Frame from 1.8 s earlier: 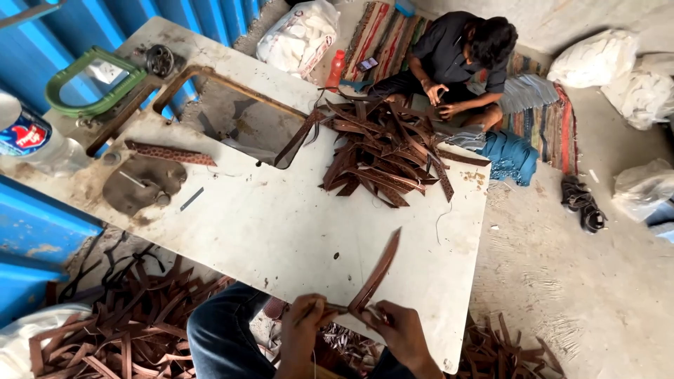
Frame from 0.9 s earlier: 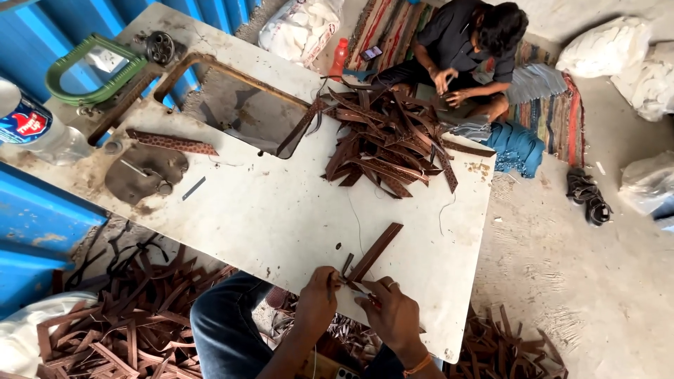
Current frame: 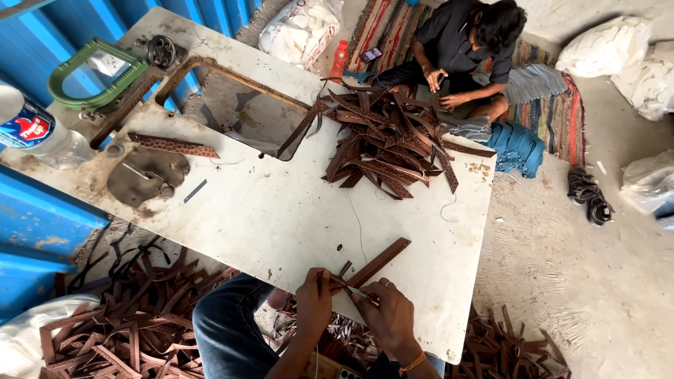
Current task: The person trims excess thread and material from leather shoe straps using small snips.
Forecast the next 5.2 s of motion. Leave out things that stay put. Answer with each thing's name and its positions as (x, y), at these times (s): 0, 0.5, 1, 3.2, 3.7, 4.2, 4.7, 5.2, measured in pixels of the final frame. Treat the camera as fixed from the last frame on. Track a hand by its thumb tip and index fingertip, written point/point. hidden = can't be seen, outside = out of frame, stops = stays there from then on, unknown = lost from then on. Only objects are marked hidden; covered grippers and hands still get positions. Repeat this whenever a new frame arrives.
small metal thread snips: (361, 294) (364, 295) (362, 291) hidden (429, 284) (458, 314) (398, 279) (390, 283)
brown V-shaped leather strap: (307, 120) (307, 120) (307, 120) (337, 185) (391, 268) (376, 256) (369, 268) (370, 266)
left hand: (327, 273)/(332, 275) (339, 278)/(337, 269) (330, 263)/(334, 267) (303, 230)/(307, 218) (360, 277)/(365, 273) (367, 276)/(371, 262) (370, 294)/(364, 280) (371, 289)/(362, 276)
right hand: (357, 295)/(364, 292) (358, 297)/(366, 288) (359, 292)/(367, 288) (372, 286)/(367, 288) (429, 277)/(408, 280) (445, 301)/(435, 302) (388, 279)/(397, 266) (383, 277)/(390, 273)

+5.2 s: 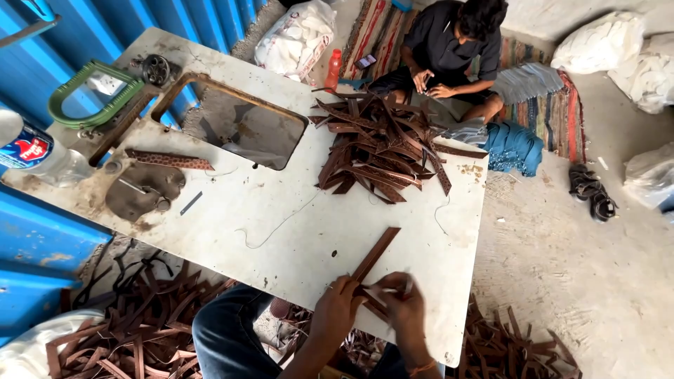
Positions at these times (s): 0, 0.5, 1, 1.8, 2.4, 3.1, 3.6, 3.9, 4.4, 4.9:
small metal thread snips: (381, 292) (375, 291) (366, 288) stops
left hand: (362, 298)/(354, 285) (351, 284)/(349, 283) (349, 288)/(349, 282) (351, 291)/(349, 284) (343, 288)/(344, 279) (341, 287)/(342, 282) (341, 293)/(344, 284) (341, 292)/(344, 284) (340, 287)/(342, 283) (337, 283)/(340, 282)
right hand: (374, 286)/(381, 282) (368, 298)/(377, 286) (368, 293)/(370, 284) (363, 293)/(366, 285) (368, 289)/(367, 281) (363, 288)/(363, 281) stops

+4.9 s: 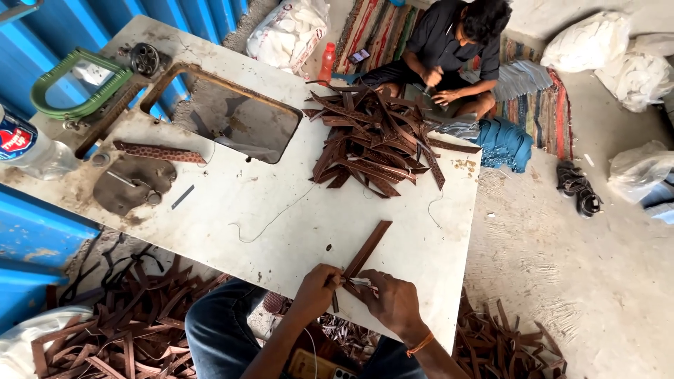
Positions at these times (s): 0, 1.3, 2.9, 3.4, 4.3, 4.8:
small metal thread snips: (360, 282) (357, 297) hidden hidden (402, 254) (377, 285)
brown V-shaped leather strap: hidden hidden (360, 259) (337, 275) (351, 273) (359, 261)
right hand: (361, 286)/(360, 277) (351, 304)/(356, 294) (369, 269)/(373, 269) (378, 319)/(373, 323) (395, 255)/(397, 244) (384, 294)/(374, 268)

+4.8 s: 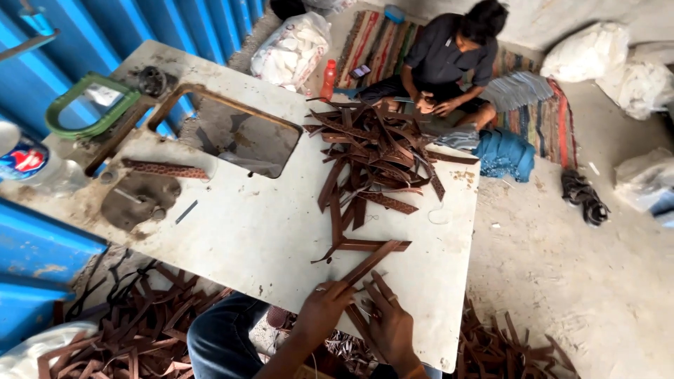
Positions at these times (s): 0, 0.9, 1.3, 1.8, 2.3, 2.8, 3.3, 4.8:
small metal thread snips: (369, 305) (378, 306) (370, 309) (364, 300) (357, 301) (357, 300) (355, 297) (348, 296)
left hand: (348, 305)/(351, 291) (343, 303)/(343, 293) (348, 303)/(346, 296) (349, 308)/(346, 296) (343, 310)/(340, 296) (345, 311)/(341, 294) (333, 298)/(334, 289) (332, 296)/(327, 291)
right hand: (376, 315)/(365, 288) (372, 305)/(378, 296) (366, 309)/(369, 294) (363, 305)/(364, 294) (354, 303)/(355, 295) (356, 304)/(356, 297) (354, 301)/(355, 291) (350, 303)/(350, 294)

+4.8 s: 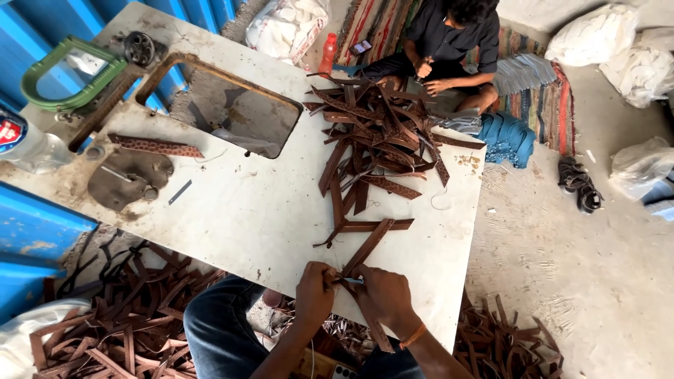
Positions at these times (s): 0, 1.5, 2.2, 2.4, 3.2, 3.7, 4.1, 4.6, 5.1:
small metal thread snips: (353, 280) (355, 281) (357, 293) (358, 309) (350, 302) (345, 296) (346, 296) (371, 321) (360, 293)
brown V-shaped leather strap: (350, 268) (349, 270) (352, 272) (350, 290) (344, 285) (346, 281) (345, 282) (367, 298) hidden
left hand: (334, 278)/(330, 274) (333, 288)/(327, 274) (325, 280)/(325, 278) (319, 295)/(319, 292) (314, 294)/(315, 292) (320, 303)/(315, 284) (314, 294)/(312, 283) (257, 300)/(260, 296) unknown
right hand: (355, 287)/(355, 278) (352, 285)/(359, 276) (348, 294)/(363, 279) (346, 309)/(354, 301) (357, 309)/(355, 293) (344, 301)/(349, 289) (346, 298)/(350, 291) (359, 322)/(359, 316) (325, 285)/(316, 268)

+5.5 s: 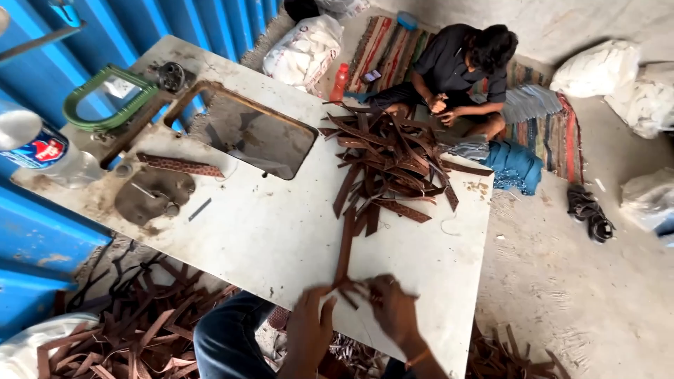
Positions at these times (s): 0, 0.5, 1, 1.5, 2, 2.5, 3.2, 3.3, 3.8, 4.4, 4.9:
small metal thread snips: (364, 291) (404, 311) (393, 303) (387, 314) (378, 310) (375, 306) (377, 307) (375, 305) (378, 304) (375, 306) (369, 303)
brown V-shaped leather strap: (342, 274) (386, 305) (368, 285) (375, 287) (375, 288) (376, 287) (372, 287) (372, 285) (371, 285) (370, 287) (363, 287)
left hand: (334, 300)/(327, 291) (373, 316)/(368, 313) (362, 306)/(355, 292) (360, 302)/(360, 296) (356, 299)/(357, 298) (360, 310)/(357, 298) (357, 304)/(354, 296) (356, 307)/(354, 295) (356, 305)/(354, 294) (347, 301)/(346, 294) (348, 302)/(346, 295)
right hand: (370, 296)/(372, 280) (384, 315)/(377, 295) (381, 304)/(384, 317) (379, 317)/(384, 307) (380, 315)/(381, 302) (378, 311)/(378, 303) (378, 310)/(378, 301) (375, 309)/(377, 301) (380, 308)/(379, 298) (374, 309)/(374, 302) (368, 307)/(368, 298)

